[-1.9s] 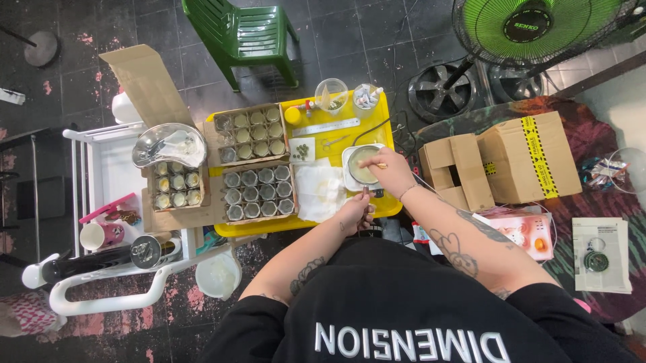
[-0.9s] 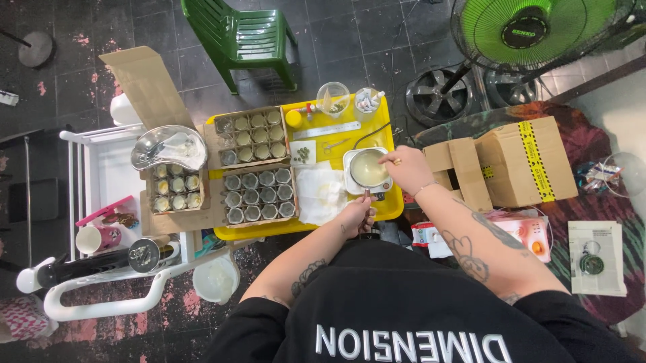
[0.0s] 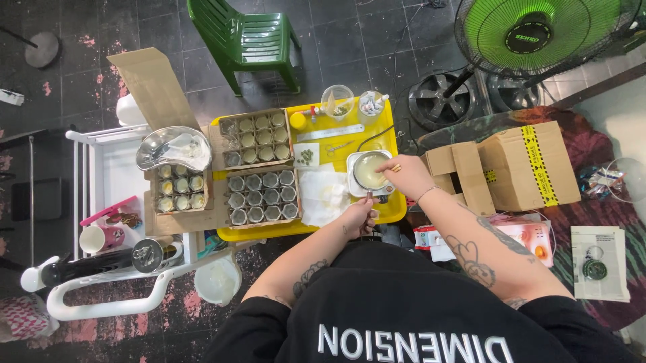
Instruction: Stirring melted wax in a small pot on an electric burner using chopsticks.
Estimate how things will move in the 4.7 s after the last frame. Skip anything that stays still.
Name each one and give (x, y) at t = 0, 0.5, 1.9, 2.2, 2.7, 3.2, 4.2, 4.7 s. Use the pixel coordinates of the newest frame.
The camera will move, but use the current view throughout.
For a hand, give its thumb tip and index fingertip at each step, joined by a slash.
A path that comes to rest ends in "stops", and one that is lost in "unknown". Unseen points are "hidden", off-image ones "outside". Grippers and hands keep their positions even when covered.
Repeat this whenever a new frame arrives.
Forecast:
pair of wooden chopsticks: (386, 169) (392, 155) (401, 158) (404, 167) (383, 168) (384, 186) (379, 167) (390, 183)
right hand: (386, 172)/(378, 169) (388, 152)/(388, 148) (399, 160)/(395, 156) (403, 171)/(397, 168) (382, 175)/(375, 171) (386, 192)/(376, 190) (385, 177)/(376, 175) (391, 190)/(388, 187)

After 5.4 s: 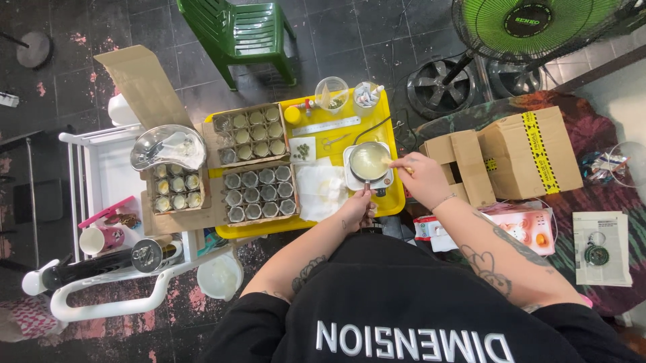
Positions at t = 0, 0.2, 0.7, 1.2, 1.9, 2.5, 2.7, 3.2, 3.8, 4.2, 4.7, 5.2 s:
pair of wooden chopsticks: (396, 165) (387, 180) (380, 160) (379, 170) (367, 186) (375, 174) (378, 182) (386, 159) (410, 158) (395, 152) (390, 175) (397, 167)
right hand: (399, 169)/(392, 166) (387, 184)/(382, 183) (381, 165)/(374, 162) (380, 178)/(374, 175) (369, 212)/(364, 203) (378, 186)/(369, 183) (385, 200)/(377, 198) (394, 169)/(382, 165) (421, 151)/(412, 149) (403, 147)/(395, 144) (393, 176)/(387, 173) (400, 171)/(394, 168)

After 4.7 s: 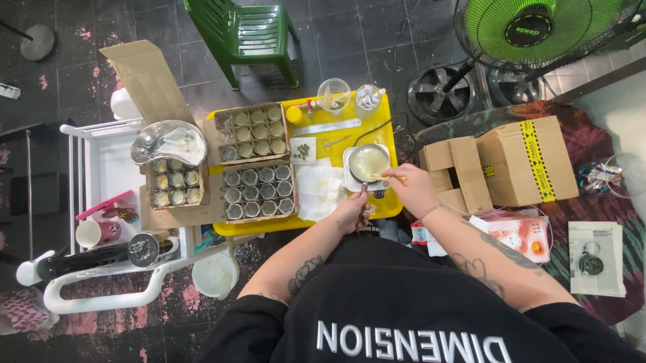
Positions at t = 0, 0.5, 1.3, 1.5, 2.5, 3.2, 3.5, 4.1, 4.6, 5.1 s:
pair of wooden chopsticks: (388, 177) (395, 170) (380, 183) (382, 169) (379, 182) (371, 176) (391, 171) (390, 170) (386, 168) (383, 167)
right hand: (390, 179)/(385, 176) (398, 174)/(392, 171) (385, 190)/(378, 189) (386, 178)/(378, 175) (386, 191)/(379, 191) (378, 188)/(371, 188) (391, 175)/(385, 174) (392, 172)/(385, 172) (388, 173)/(382, 174) (387, 172)/(378, 173)

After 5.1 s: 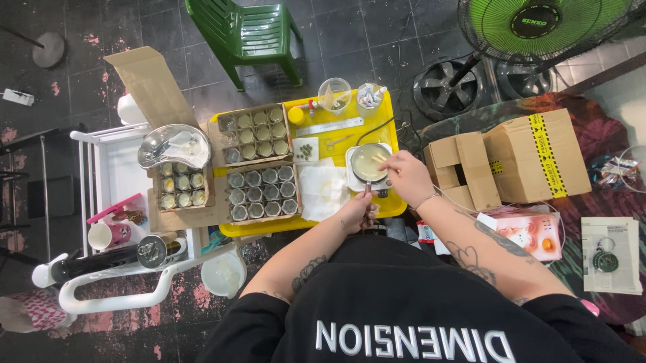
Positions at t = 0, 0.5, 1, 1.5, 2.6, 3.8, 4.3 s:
pair of wooden chopsticks: (386, 164) (376, 167) (376, 172) (383, 176) (386, 176) (398, 169) (393, 163)
right hand: (389, 169)/(381, 170) (380, 175)/(372, 176) (381, 182)/(373, 184) (386, 182)/(378, 184) (390, 177)/(382, 179) (400, 172)/(392, 172) (395, 167)/(394, 160)

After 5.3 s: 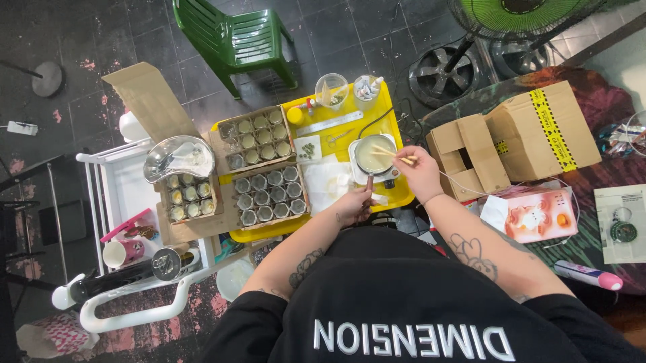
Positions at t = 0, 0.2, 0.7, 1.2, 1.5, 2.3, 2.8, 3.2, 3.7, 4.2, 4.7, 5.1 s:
pair of wooden chopsticks: (393, 155) (387, 155) (394, 162) (376, 185) (390, 179) (405, 167) (404, 157) (383, 155) (399, 169) (396, 159) (390, 158) (378, 170)
right hand: (395, 162)/(398, 156) (385, 161)/(391, 158) (395, 164)/(393, 164) (376, 197)/(376, 194) (399, 190)/(397, 189) (410, 171)/(409, 172) (408, 156)/(408, 160) (385, 157)/(383, 159) (393, 169)/(394, 175) (395, 159)/(396, 164) (391, 163)/(388, 162) (378, 176)/(377, 173)

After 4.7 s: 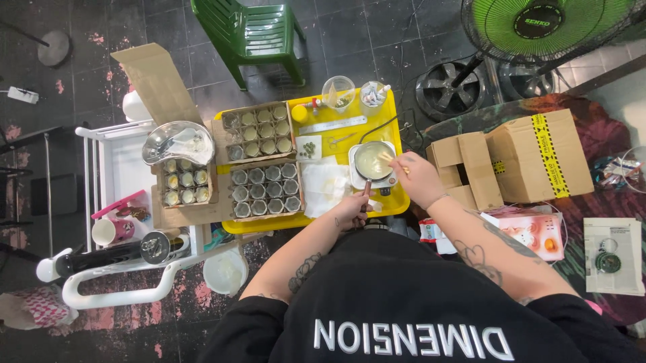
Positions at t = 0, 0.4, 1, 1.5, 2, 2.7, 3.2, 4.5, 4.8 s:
pair of wooden chopsticks: (394, 162) (381, 173) (381, 169) (382, 179) (388, 187) (378, 190) (384, 187) (381, 181) (398, 174)
right hand: (395, 168)/(391, 166) (381, 179)/(379, 176) (378, 176)/(378, 173) (382, 184)/(381, 182) (387, 192)/(386, 191) (373, 199)/(374, 195) (381, 195)/(383, 193) (380, 191)/(378, 187) (395, 180)/(398, 182)

